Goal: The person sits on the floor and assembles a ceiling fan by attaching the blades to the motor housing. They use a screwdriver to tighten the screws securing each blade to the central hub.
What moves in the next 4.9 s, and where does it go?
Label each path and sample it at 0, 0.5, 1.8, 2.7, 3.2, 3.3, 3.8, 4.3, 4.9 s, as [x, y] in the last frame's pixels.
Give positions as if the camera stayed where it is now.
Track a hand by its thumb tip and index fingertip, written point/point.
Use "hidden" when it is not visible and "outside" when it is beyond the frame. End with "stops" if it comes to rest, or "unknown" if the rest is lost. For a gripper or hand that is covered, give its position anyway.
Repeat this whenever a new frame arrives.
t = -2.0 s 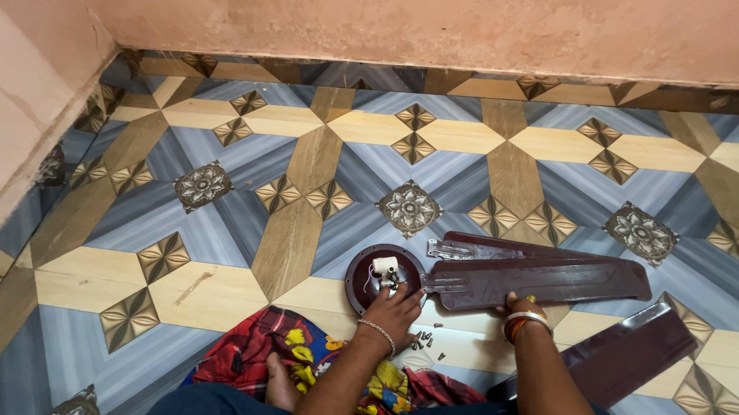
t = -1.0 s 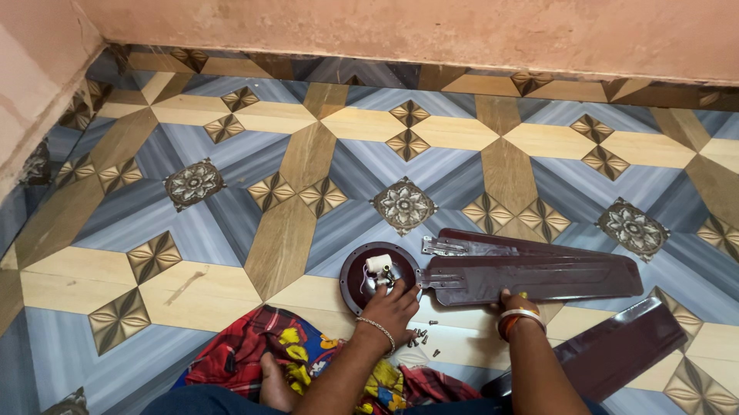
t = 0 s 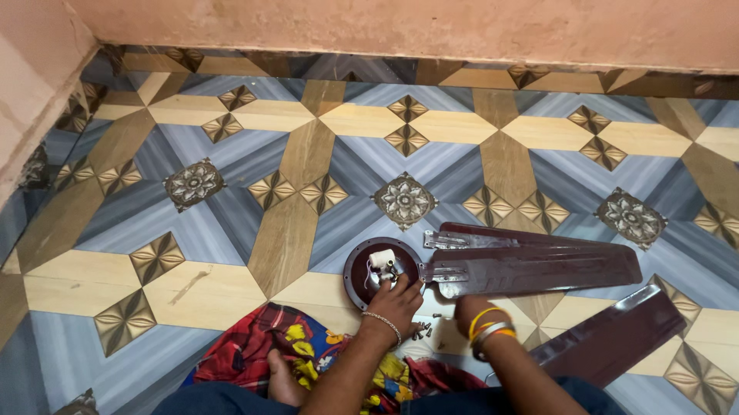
yellow-handled screwdriver: [509, 313] [502, 329] stops
left hand: [419, 330]/[418, 296] [417, 330]/[418, 295] [420, 330]/[419, 295] [400, 291]/[391, 276] [397, 305]/[361, 257] stops
right hand: [465, 316]/[467, 317] [437, 332]/[448, 332] [428, 281]/[430, 274] [427, 283]/[429, 276] [421, 284]/[431, 279] [421, 283]/[428, 272] stops

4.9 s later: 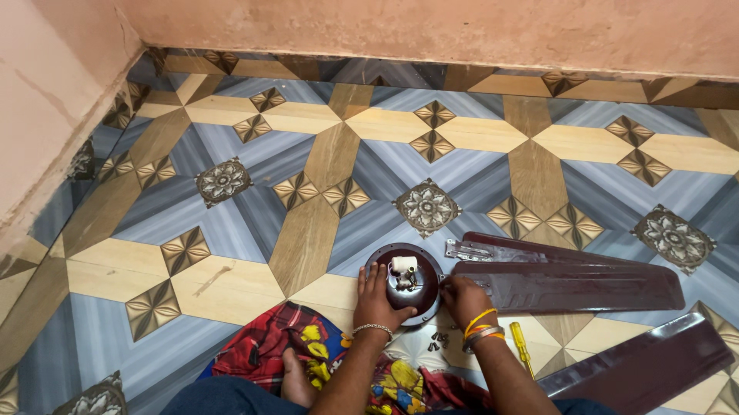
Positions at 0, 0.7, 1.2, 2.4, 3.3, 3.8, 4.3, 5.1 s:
right hand: [444, 292]/[445, 284] [439, 294]/[447, 287] [458, 287]/[457, 278] [514, 287]/[517, 288] stops

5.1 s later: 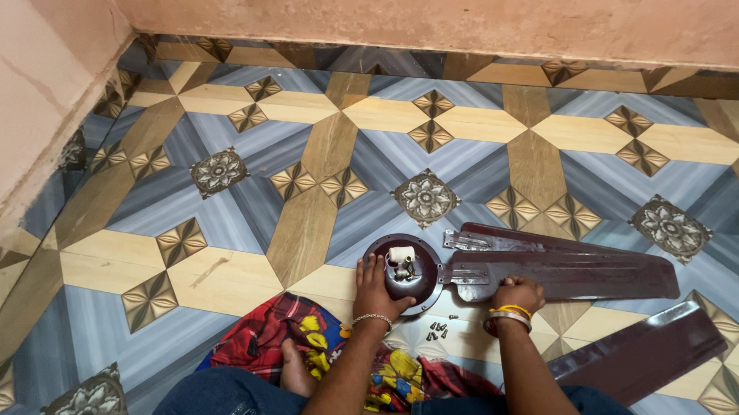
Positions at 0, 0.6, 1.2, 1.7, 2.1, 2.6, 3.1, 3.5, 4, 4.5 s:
right hand: [511, 283]/[509, 283] [509, 282]/[509, 281] [447, 282]/[447, 273] [444, 285]/[441, 280] [437, 282]/[445, 280] [443, 285]/[448, 280] [442, 287]/[448, 277] [440, 284]/[448, 279] stops

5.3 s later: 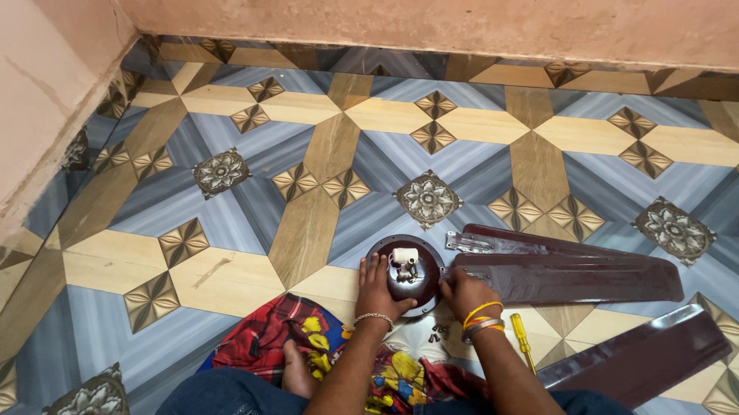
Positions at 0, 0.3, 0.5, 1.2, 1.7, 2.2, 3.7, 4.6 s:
yellow-handled screwdriver: [522, 341] [522, 341] [522, 341] [522, 341] [522, 341] [522, 341] [510, 364] [464, 264]
right hand: [439, 284]/[451, 279] [443, 282]/[448, 278] [443, 283]/[449, 273] [442, 283]/[450, 279] [443, 281]/[455, 281] [441, 285]/[447, 280] [512, 310]/[524, 303] [466, 262]/[478, 248]

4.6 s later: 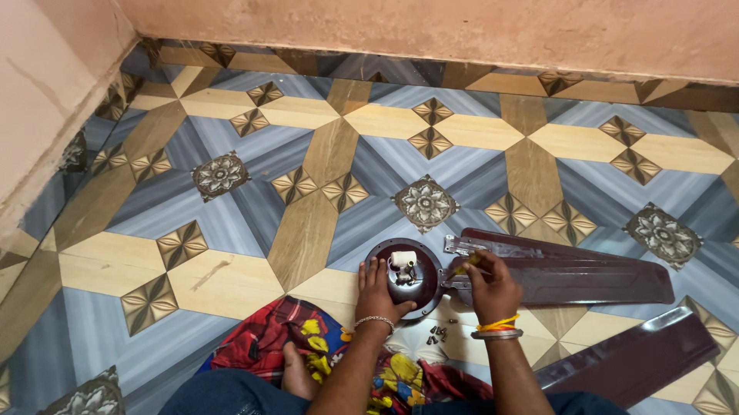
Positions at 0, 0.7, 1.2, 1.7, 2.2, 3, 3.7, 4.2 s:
yellow-handled screwdriver: [464, 266] [460, 268] [459, 269] [462, 272] [458, 271] [457, 273] [466, 282] hidden
right hand: [466, 265]/[477, 251] [455, 268]/[467, 257] [454, 269]/[460, 253] [449, 271]/[469, 272] [458, 273]/[455, 255] [453, 268]/[462, 262] [464, 276]/[466, 275] [458, 309]/[459, 305]

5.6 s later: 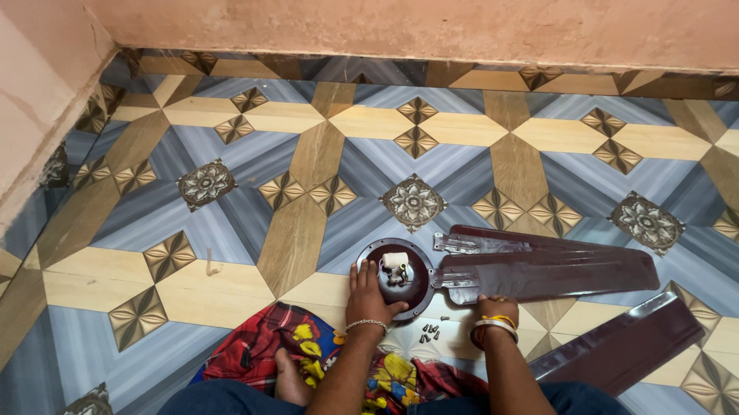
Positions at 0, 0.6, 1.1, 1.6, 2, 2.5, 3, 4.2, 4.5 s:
right hand: [480, 296]/[491, 301] [479, 298]/[489, 295] [480, 293]/[489, 291] [479, 294]/[488, 290] [468, 296]/[484, 297] [444, 313]/[446, 311] [450, 281]/[455, 280] [434, 272]/[436, 267] [435, 272]/[438, 269]

